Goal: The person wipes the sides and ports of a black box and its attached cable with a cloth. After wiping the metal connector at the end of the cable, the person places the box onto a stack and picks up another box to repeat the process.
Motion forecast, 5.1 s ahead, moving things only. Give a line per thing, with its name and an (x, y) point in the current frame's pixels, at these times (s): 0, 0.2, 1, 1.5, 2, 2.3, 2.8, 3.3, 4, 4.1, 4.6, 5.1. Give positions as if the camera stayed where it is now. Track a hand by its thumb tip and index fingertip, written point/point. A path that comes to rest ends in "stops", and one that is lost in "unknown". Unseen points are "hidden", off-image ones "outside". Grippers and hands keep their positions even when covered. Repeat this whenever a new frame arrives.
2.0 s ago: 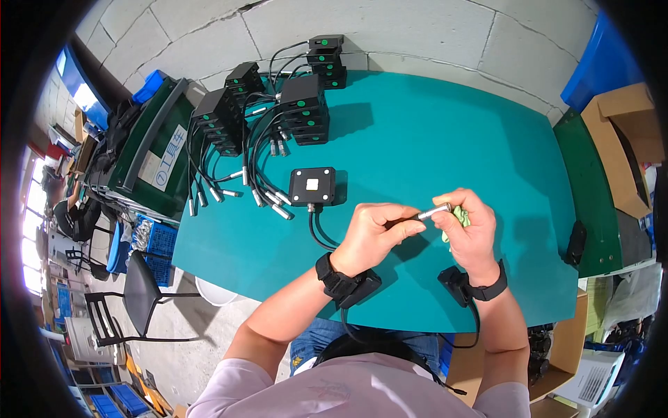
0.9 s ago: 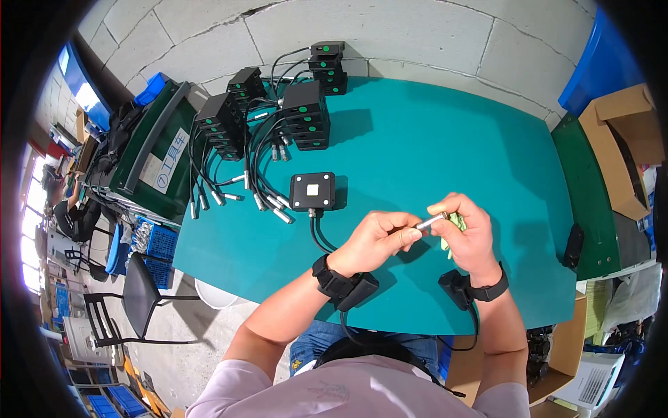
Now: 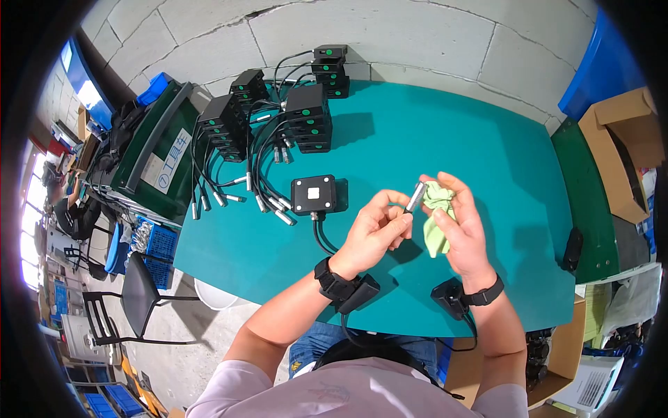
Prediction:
light green cloth: (437, 216) (420, 224) (424, 226) (434, 223) (429, 227) (424, 234) (463, 207) (426, 232) (441, 223) (442, 217) (439, 223) (460, 206)
left hand: (409, 216)/(414, 212) (411, 221)/(408, 211) (420, 235)/(414, 231) (416, 233)/(416, 235) (421, 242)/(433, 243) (416, 235)/(428, 233) (423, 240)/(417, 240) (423, 239)/(430, 241) (422, 234)/(428, 249) (421, 233)/(428, 249) (421, 234)/(428, 248) (425, 249)/(432, 236)
right hand: (436, 211)/(438, 176) (419, 219)/(422, 186) (426, 216)/(428, 198) (441, 212)/(427, 198) (435, 221)/(427, 212) (424, 226)/(422, 207) (473, 190)/(455, 199) (430, 218)/(433, 217) (434, 212)/(433, 219) (444, 206)/(436, 216) (440, 209)/(435, 224) (460, 192)/(453, 204)

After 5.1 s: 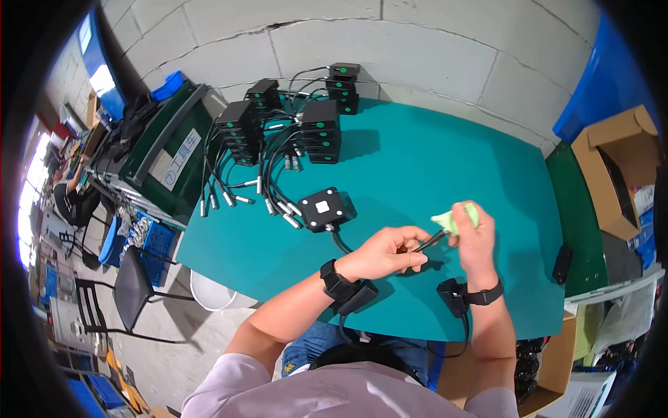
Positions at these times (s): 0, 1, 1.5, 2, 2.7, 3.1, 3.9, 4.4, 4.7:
light green cloth: (456, 217) (475, 251) stops
black box with cable: (323, 208) (367, 278) (366, 250) (352, 228) (313, 96) (318, 98) (315, 80) (315, 100) (316, 104)
left hand: (423, 254)/(430, 244) (371, 224)/(352, 239) (332, 201)/(338, 219) (287, 219)/(291, 196) (309, 160)/(268, 135) (325, 160)/(298, 146) (270, 151)/(259, 143) (288, 176)/(268, 157) (317, 153)/(296, 150)
right hand: (457, 205)/(450, 215) (477, 256)/(484, 240) (359, 300)/(393, 214) (357, 278)/(349, 187) (321, 120)/(307, 84) (325, 118)/(313, 90) (326, 95)/(309, 77) (323, 117)/(308, 90) (320, 88)/(320, 80)

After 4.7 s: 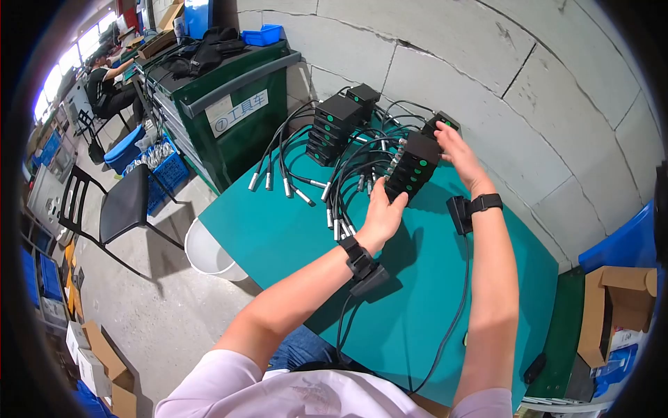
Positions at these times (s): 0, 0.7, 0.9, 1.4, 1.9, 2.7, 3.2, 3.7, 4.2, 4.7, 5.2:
black box with cable: (423, 149) (420, 152) (417, 151) (415, 147) (428, 154) (425, 154) (493, 208) (554, 265) (571, 283) (570, 286) (571, 290)
stack of black boxes with cables: (411, 175) (416, 172) (414, 169) (415, 166) (421, 168) (421, 173) (481, 223) (537, 276) (553, 289) stops
left hand: (403, 195)/(380, 178) (412, 168)/(384, 171) (411, 167)/(384, 174) (409, 152)/(391, 144) (414, 159)/(386, 157) (418, 158)/(393, 178) (487, 209)/(458, 218) (557, 260)/(541, 263) (575, 273)/(556, 271) (579, 273)/(565, 280) (580, 276)/(572, 280)
right hand: (438, 140)/(434, 127) (442, 151)/(418, 161) (441, 146)/(418, 158) (441, 146)/(418, 157) (438, 147)/(426, 148) (444, 153)/(421, 163) (509, 212)/(488, 213) (563, 272)/(546, 271) (578, 287)/(561, 297) (575, 290)/(562, 299) (564, 295)/(563, 304)

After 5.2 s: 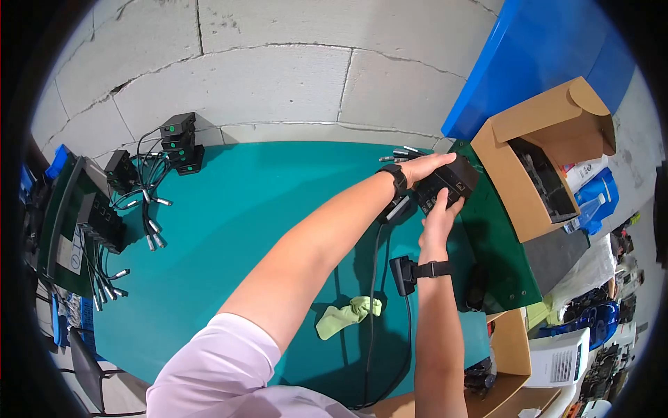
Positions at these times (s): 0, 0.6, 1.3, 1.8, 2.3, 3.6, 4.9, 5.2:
stack of black boxes with cables: (182, 144) (182, 144) (182, 144) (184, 139) (186, 141) (395, 154) (388, 156) (388, 156)
stack of black boxes with cables: (102, 222) (102, 222) (102, 222) (102, 222) (102, 222) (102, 222) (97, 215) (107, 209)
left hand: (455, 154)/(452, 162) (452, 143)/(450, 148) (178, 155)/(166, 161) (159, 122)/(158, 132) (166, 132)/(165, 138) (387, 137)/(376, 133) (88, 233)/(92, 239) (80, 229)/(91, 242)
right hand: (448, 190)/(460, 195) (443, 201)/(474, 196) (207, 121)/(226, 120) (184, 109)/(210, 122) (181, 121)/(190, 138) (412, 142)/(397, 155) (107, 172)/(128, 186) (104, 179)/(113, 200)

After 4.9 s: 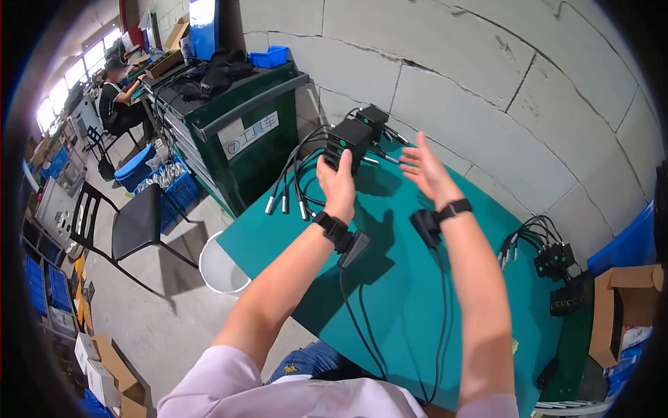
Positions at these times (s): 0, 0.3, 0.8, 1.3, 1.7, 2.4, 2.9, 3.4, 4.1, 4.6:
stack of black boxes with cables: (348, 144) (352, 146) (350, 149) (380, 169) (471, 219) (566, 337) stops
left hand: (348, 153)/(325, 156) (334, 140)/(311, 155) unknown
right hand: (423, 135)/(405, 152) (378, 125)/(357, 143) (371, 128)/(348, 140) (407, 152)/(385, 161) (509, 213)/(480, 211) (583, 342)/(569, 328) (583, 345)/(569, 333) (579, 359)/(577, 354) (446, 222)/(462, 197) (369, 149)/(401, 125)

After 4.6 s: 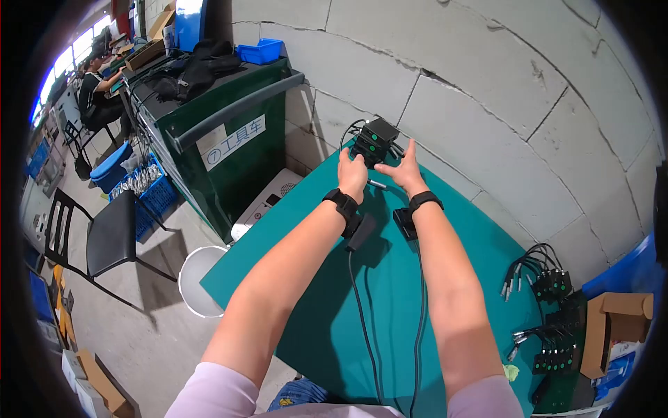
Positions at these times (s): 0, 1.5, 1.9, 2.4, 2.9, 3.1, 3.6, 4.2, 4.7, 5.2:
short stack of black boxes with cables: (374, 142) (461, 215) (531, 276) (575, 331) (543, 301) (542, 298) (538, 302) (528, 305) stops
black box with cable: (380, 132) (486, 218) (566, 303) (598, 364) (565, 315) (566, 308) (562, 307) (566, 308) (568, 308) (570, 295)
left hand: (359, 156)/(346, 150) (476, 218)/(455, 209) (558, 302)/(544, 285) (592, 351)/(583, 344) (561, 306)/(549, 300) (560, 300)/(548, 292) (556, 303)/(546, 296) (550, 306)/(545, 296) (542, 305)/(537, 299) (499, 308)/(496, 308)
right hand: (375, 170)/(411, 143) (461, 250)/(496, 223) (525, 324)/(565, 299) (564, 373)/(597, 357) (540, 326)/(564, 314) (541, 321)/(563, 310) (544, 315)/(560, 316) (557, 308)/(567, 313) (562, 306)/(567, 311) (565, 304)/(563, 295)

